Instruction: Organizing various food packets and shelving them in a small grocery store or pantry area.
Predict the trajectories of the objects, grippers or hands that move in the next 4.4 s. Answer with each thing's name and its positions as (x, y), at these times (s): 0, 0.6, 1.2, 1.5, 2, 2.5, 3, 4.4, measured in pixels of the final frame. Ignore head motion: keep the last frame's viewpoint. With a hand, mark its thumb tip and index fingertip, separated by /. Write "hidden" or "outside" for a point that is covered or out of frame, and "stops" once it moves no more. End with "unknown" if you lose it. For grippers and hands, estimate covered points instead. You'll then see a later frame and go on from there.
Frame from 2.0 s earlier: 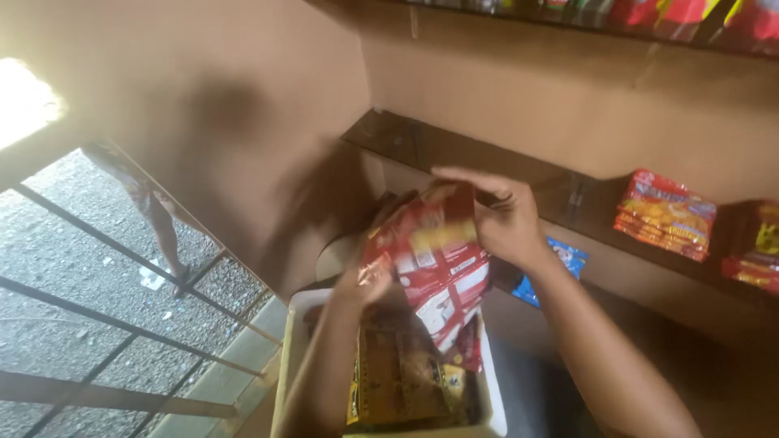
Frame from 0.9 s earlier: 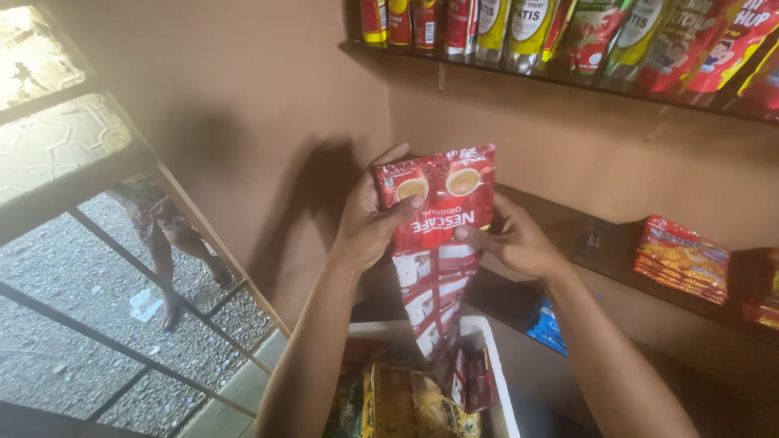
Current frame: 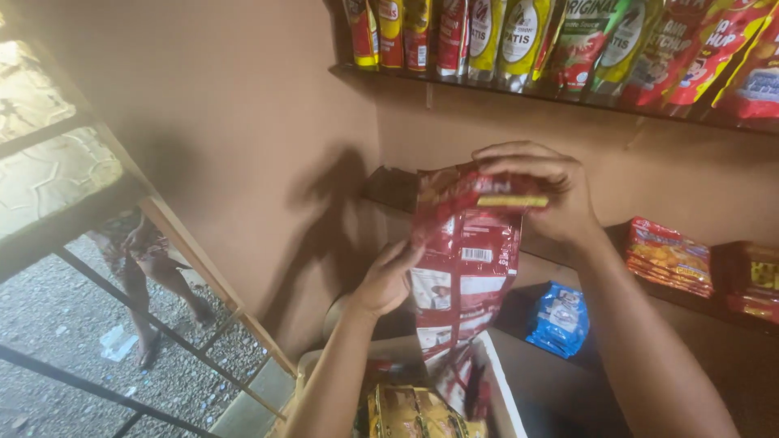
red Nescafe coffee sachet strip: (469, 253) (509, 244) (551, 232) (520, 224) (496, 269) (442, 243) (469, 235) (515, 245)
left hand: (416, 247)/(430, 232) (495, 239)/(490, 220) (525, 229)/(509, 201) (476, 256)/(472, 232) (467, 271)/(478, 253) (411, 241)/(418, 211) (431, 261)/(426, 267) (478, 248)/(462, 204)
right hand: (490, 196)/(487, 168) (584, 201)/(594, 140) (591, 221)/(576, 180) (569, 192)/(569, 171) (516, 226)/(517, 207) (507, 225)/(488, 193) (505, 225)/(506, 187) (545, 239)/(542, 210)

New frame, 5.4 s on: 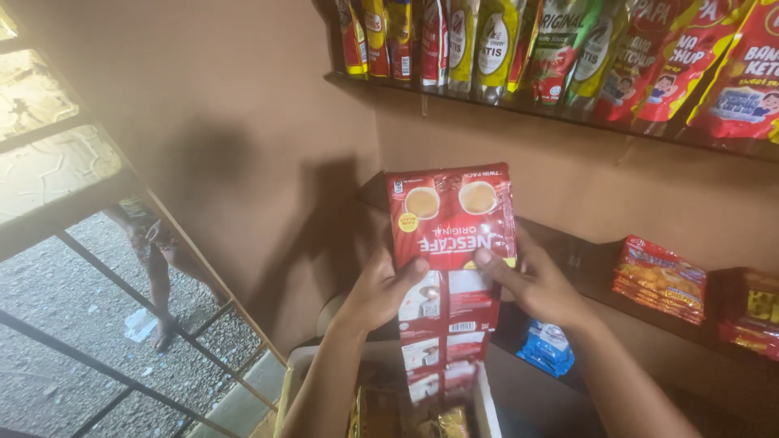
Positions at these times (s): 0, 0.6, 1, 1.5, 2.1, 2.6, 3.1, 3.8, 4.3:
red Nescafe coffee sachet strip: (450, 253) (456, 235) (459, 289) (445, 249) (460, 246) (452, 274) (439, 217) (426, 222) (435, 251)
left hand: (426, 261)/(425, 226) (423, 252)/(423, 254) (392, 277)/(426, 247) (423, 250)/(423, 218) (422, 269)/(424, 241) (405, 252)/(421, 237) (414, 230)/(382, 179) (336, 229)/(393, 207) (420, 257)/(411, 220)
right hand: (487, 256)/(485, 221) (485, 240)/(494, 192) (488, 241)/(493, 204) (539, 230)/(486, 198) (481, 244)/(494, 190) (475, 247)/(481, 220) (459, 241)/(467, 189) (475, 240)/(448, 214) (459, 259)/(474, 183)

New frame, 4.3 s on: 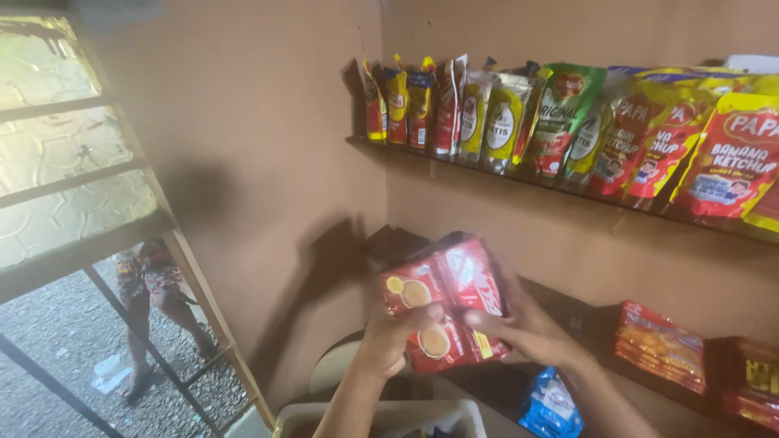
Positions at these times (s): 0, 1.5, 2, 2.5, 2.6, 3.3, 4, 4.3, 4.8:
red Nescafe coffee sachet strip: (446, 304) (559, 310) (593, 286) (545, 361) stops
left hand: (436, 309)/(427, 272) (535, 311)/(518, 300) (564, 302)/(534, 279) (523, 312)/(519, 296) (481, 357)/(482, 345) outside outside outside outside
right hand: (473, 312)/(487, 241) (554, 334)/(578, 302) (574, 318)/(621, 282) (546, 333)/(551, 310) (523, 374)/(516, 360) outside outside outside outside

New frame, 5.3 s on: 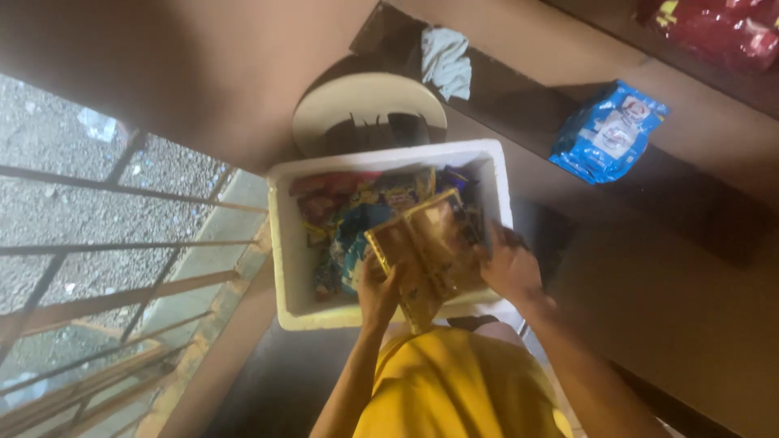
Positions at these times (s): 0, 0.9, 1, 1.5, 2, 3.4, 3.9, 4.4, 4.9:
yellow TOP coffee sachet strip: (426, 255) (445, 239) (445, 238) (480, 246) (452, 222) (449, 212) (497, 175) (480, 118) (502, 119)
left hand: (400, 262)/(389, 252) (429, 250)/(455, 246) (436, 249)/(438, 226) (444, 263)/(452, 270) (384, 220)/(375, 213) (421, 203)/(422, 178) (408, 164)/(375, 80) (409, 61)/(410, 1) (425, 73)/(438, 32)
right hand: (482, 250)/(488, 236) (448, 274)/(454, 252) (446, 278)/(438, 280) (497, 270)/(497, 259) (520, 271)/(505, 255) (486, 219)/(508, 174) (510, 160)/(517, 124) outside outside

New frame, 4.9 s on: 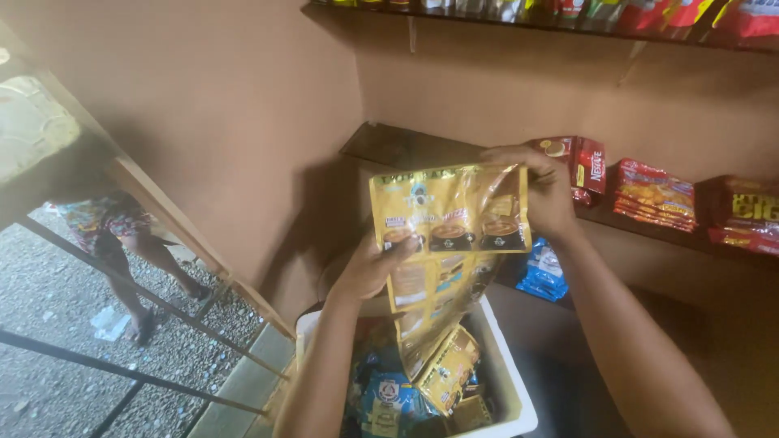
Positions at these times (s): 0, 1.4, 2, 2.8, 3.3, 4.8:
yellow TOP coffee sachet strip: (448, 249) (493, 250) (467, 230) (469, 251) (491, 217) (511, 248)
left hand: (410, 244)/(413, 225) (429, 247)/(445, 235) (426, 209)/(431, 193) (385, 218)/(429, 212) (443, 209)/(446, 173) (457, 220)/(456, 195)
right hand: (486, 186)/(484, 179) (540, 199)/(546, 161) (523, 200)/(526, 155) (533, 185)/(535, 148) (608, 157)/(551, 151) (584, 187)/(581, 123)

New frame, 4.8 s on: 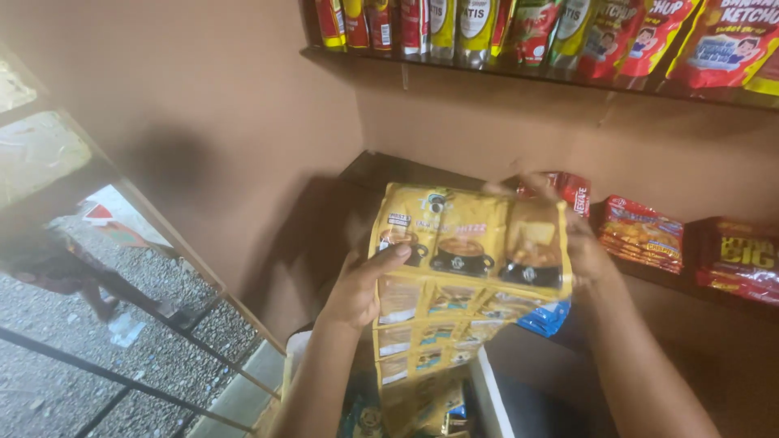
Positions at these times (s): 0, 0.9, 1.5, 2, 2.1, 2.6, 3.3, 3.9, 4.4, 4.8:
yellow TOP coffee sachet strip: (460, 280) (399, 236) (383, 286) (371, 255) (369, 252) (368, 249) (359, 266) (382, 252) (382, 271) (412, 233)
left hand: (404, 251)/(410, 225) (324, 259)/(340, 209) (328, 254)/(352, 244) (312, 250)/(319, 217) (308, 255)/(309, 203) (279, 266)/(332, 221) (299, 255)/(290, 191) (276, 252)/(339, 224) (267, 230)/(335, 223) (330, 270)/(347, 267)
right hand: (531, 224)/(536, 159) (447, 228)/(464, 177) (440, 253)/(435, 214) (432, 238)/(444, 196) (427, 234)/(441, 195) (426, 217)/(437, 177) (474, 233)/(437, 203) (441, 232)/(461, 175) (428, 259)/(434, 221) (448, 208)/(468, 161)

